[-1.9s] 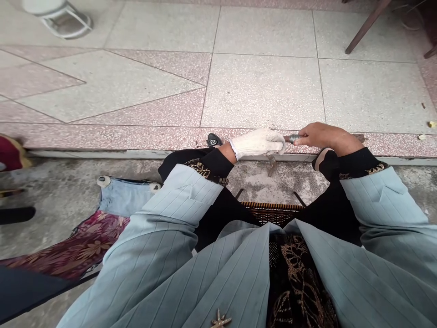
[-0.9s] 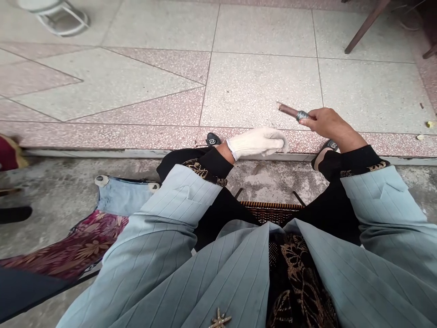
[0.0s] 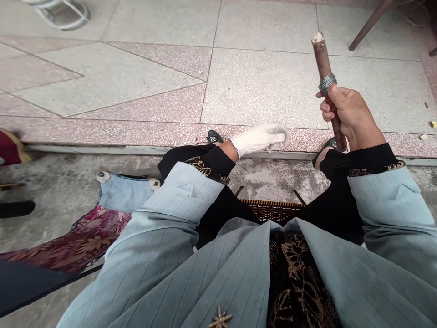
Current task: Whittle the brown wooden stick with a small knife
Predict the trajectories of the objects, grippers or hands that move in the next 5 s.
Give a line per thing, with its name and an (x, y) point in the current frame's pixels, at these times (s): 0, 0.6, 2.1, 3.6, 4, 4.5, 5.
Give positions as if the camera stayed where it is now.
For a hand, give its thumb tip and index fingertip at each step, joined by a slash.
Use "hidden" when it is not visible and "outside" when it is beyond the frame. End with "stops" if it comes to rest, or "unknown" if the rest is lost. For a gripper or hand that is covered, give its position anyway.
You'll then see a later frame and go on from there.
brown wooden stick with wire coil: (330, 91) (297, 153) (333, 83) (303, 115) (297, 153) (308, 107) (297, 152)
small bent twig: hidden hidden (267, 145) (246, 172) stops
left hand: (287, 139)/(287, 146) (280, 134)/(279, 138) (286, 133)/(286, 141) (287, 149)/(287, 154) (282, 142)/(280, 146) (289, 146)/(288, 153) (281, 137)/(280, 142)
right hand: (324, 84)/(318, 100) (295, 156)/(298, 153) (332, 82)/(323, 99) (296, 121)/(305, 126) (299, 160)/(299, 160) (302, 107)/(304, 118) (299, 159)/(305, 160)

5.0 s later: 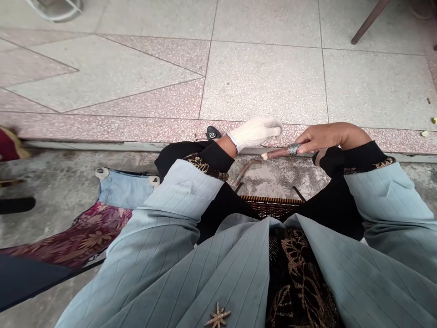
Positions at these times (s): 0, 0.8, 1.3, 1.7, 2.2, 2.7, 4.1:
brown wooden stick with wire coil: (297, 149) (301, 124) (312, 102) (303, 114) (307, 110) (310, 97) (293, 142)
small bent twig: (246, 168) (246, 168) (246, 168) (246, 168) (246, 168) (258, 172) (254, 157)
left hand: (281, 133)/(280, 138) (289, 144)/(285, 151) (287, 129)/(284, 138) (290, 140)/(287, 146) (288, 125)/(286, 134) (292, 136)/(288, 144) (278, 127)/(272, 132)
right hand: (299, 156)/(305, 156) (297, 130)/(304, 131) (309, 111)/(306, 119) (297, 120)/(307, 123) (308, 116)/(309, 124) (304, 99)/(309, 109) (295, 148)/(297, 150)

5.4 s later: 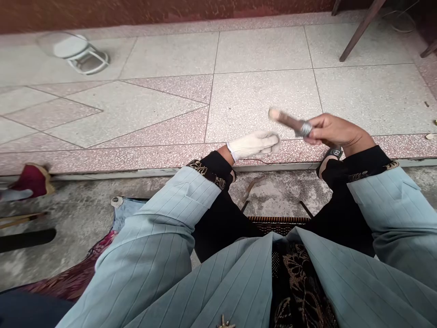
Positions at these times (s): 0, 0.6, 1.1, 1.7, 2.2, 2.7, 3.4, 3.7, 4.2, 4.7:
brown wooden stick with wire coil: (305, 129) (296, 136) (299, 134) (299, 117) (297, 161) (311, 111) (293, 165) (306, 114) (295, 136) (301, 121)
small bent twig: (251, 186) (260, 190) (265, 181) (262, 180) (260, 179) (260, 180) (259, 182) (261, 182) (266, 183) (262, 181)
left hand: (283, 140)/(277, 151) (285, 161)/(279, 166) (286, 142)/(282, 152) (291, 146)/(284, 156) (285, 151)/(280, 155) (291, 145)/(286, 154) (281, 155)/(276, 157) (289, 141)/(285, 153) (284, 157)/(280, 161) (284, 137)/(282, 149)
right hand: (303, 137)/(301, 141) (293, 141)/(299, 143) (300, 142)/(302, 146) (295, 119)/(300, 126) (299, 163)/(306, 164) (307, 101)/(302, 115) (293, 164)/(297, 162) (303, 110)/(301, 122) (289, 142)/(298, 143) (299, 126)/(297, 136)

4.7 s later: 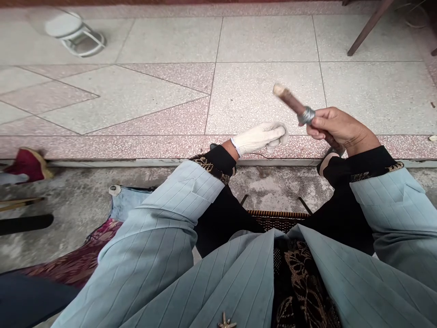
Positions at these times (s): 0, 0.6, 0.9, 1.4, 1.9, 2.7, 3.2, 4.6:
brown wooden stick with wire coil: (308, 117) (304, 116) (298, 143) (315, 107) (304, 127) (310, 112) (300, 137) (301, 155)
small bent twig: (264, 177) (260, 175) (263, 172) (265, 167) (267, 171) stops
left hand: (289, 133)/(286, 145) (291, 146)/(286, 155) (285, 150)/(281, 154) (290, 130)/(285, 143) (289, 145)/(283, 152) (291, 141)/(284, 150) (288, 150)/(283, 154) (287, 144)/(278, 150)
right hand: (306, 122)/(303, 132) (299, 121)/(307, 128) (296, 150)/(305, 150) (313, 98)/(306, 117) (301, 132)/(308, 135) (307, 114)/(306, 124) (299, 143)/(305, 144) (301, 162)/(304, 161)

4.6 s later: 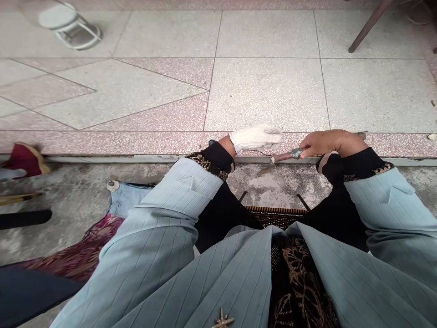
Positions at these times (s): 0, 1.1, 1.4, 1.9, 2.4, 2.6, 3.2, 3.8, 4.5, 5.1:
brown wooden stick with wire coil: (299, 152) (299, 150) (320, 95) (301, 126) (315, 100) (320, 100) (299, 149) (312, 106) (296, 154) (300, 128)
small bent twig: (265, 169) (267, 176) (265, 168) (262, 170) (258, 171) (263, 157) (275, 177) (271, 179) (264, 175) (264, 170)
left hand: (285, 141)/(276, 147) (289, 138)/(281, 146) (292, 131)/(285, 143) (287, 142)/(281, 147) (288, 130)/(282, 141) (293, 138)/(283, 149) (283, 140)/(278, 144) (293, 145)/(285, 154) (287, 141)/(280, 147) (290, 146)/(282, 155)
right hand: (299, 160)/(302, 159) (303, 151)/(302, 153) (316, 93)/(309, 106) (296, 134)/(303, 135) (316, 106)/(308, 117) (314, 93)/(312, 106) (301, 154)/(306, 155) (306, 103)/(309, 115) (299, 157)/(300, 157) (296, 134)/(304, 136)

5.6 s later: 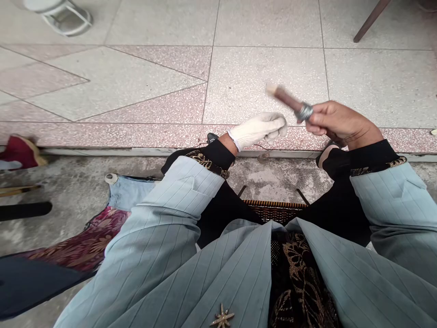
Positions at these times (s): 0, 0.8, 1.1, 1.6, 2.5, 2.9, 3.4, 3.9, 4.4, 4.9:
brown wooden stick with wire coil: (305, 112) (299, 145) (311, 102) (300, 120) (305, 109) (297, 147) (310, 98) (301, 139) (304, 123) (310, 111)
small bent twig: (264, 160) (260, 173) (261, 171) (268, 172) (266, 168) (264, 168) (260, 172) (249, 175) stops
left hand: (288, 123)/(285, 136) (281, 126)/(275, 136) (282, 124)/(278, 134) (288, 141)/(280, 148) (289, 139)/(288, 146) (287, 141)/(283, 146) (288, 143)/(285, 150) (276, 129)/(273, 135) (291, 152)/(286, 157) (282, 135)/(281, 144)
right hand: (304, 121)/(305, 128) (301, 152)/(304, 151) (309, 110)/(304, 120) (298, 128)/(305, 130) (298, 112)/(305, 120) (301, 154)/(301, 152) (302, 96)/(307, 108) (301, 151)/(297, 148) (302, 130)/(306, 131) (307, 116)/(304, 122)

